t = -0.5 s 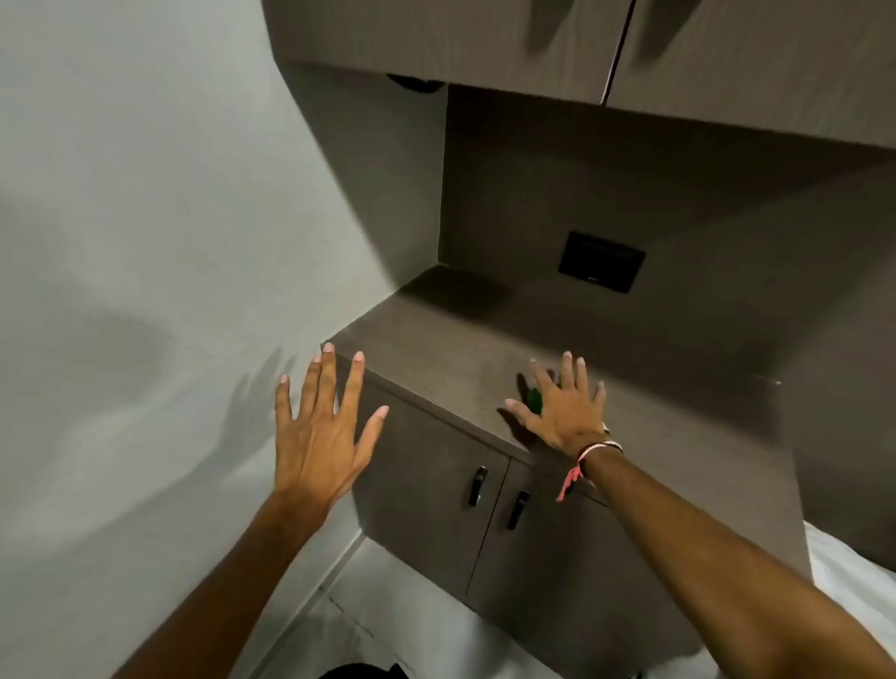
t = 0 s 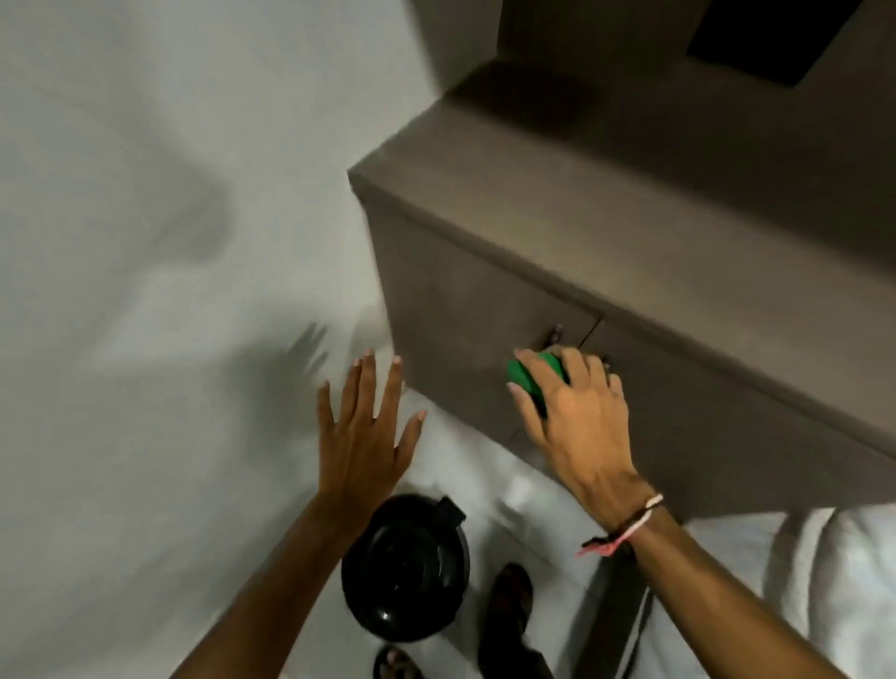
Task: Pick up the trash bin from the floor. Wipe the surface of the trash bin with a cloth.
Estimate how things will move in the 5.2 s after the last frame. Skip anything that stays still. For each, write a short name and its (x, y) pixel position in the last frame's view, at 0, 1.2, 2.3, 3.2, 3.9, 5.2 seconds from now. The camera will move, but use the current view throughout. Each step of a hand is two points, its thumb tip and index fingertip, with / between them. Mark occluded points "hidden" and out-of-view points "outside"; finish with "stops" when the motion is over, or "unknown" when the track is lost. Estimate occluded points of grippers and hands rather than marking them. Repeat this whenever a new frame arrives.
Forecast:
dark gray trash bin with black lid: (406, 567) (342, 608) (329, 605) (327, 601) (347, 601) (363, 622)
green cloth: (538, 378) (344, 562) (363, 553) (386, 561) (425, 595) (429, 588)
left hand: (413, 409)/(386, 367) (305, 573)/(308, 576) (291, 581)/(278, 561) (258, 578)/(273, 573) (312, 564)/(327, 575) (347, 601)/(324, 587)
right hand: (517, 388)/(526, 356) (335, 562)/(339, 551) (357, 551)/(355, 538) (382, 556)/(381, 545) (426, 582)/(432, 584) (427, 590)/(429, 571)

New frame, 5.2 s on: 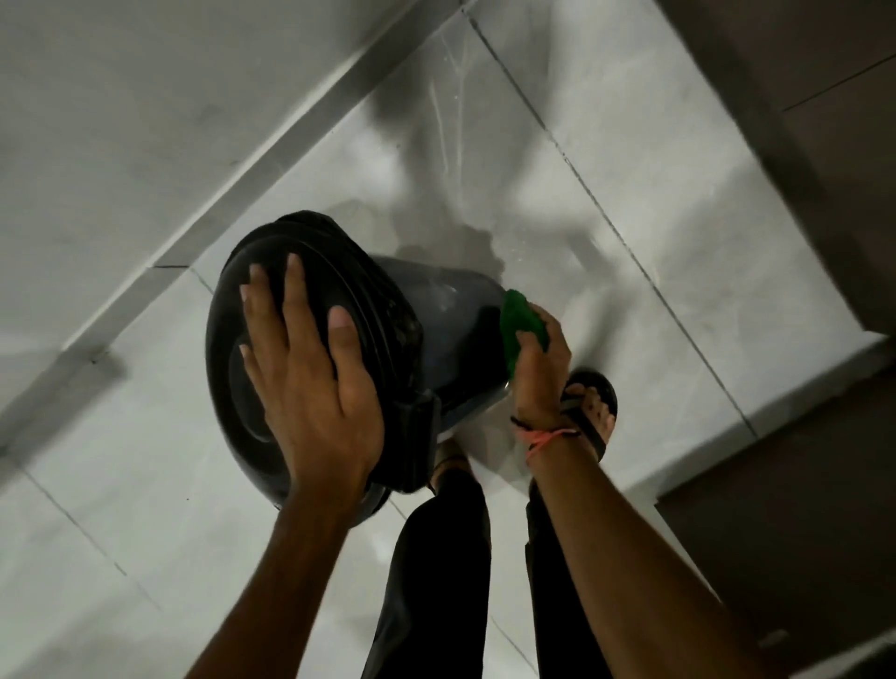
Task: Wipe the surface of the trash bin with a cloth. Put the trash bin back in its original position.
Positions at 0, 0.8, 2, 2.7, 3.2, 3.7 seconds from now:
dark gray trash bin with black lid: (371, 357) (362, 378) (367, 399) (376, 407) (434, 280) hidden
green cloth: (521, 329) (439, 381) (485, 308) (500, 296) (881, 62) hidden
left hand: (331, 309)/(283, 257) (302, 333)/(278, 276) (366, 384)/(332, 317) (365, 421)/(325, 357) (476, 100)/(404, 125) unknown
right hand: (521, 333)/(527, 300) (428, 394)/(447, 330) (475, 297)/(476, 297) (489, 285)/(492, 286) outside/(792, 6) unknown

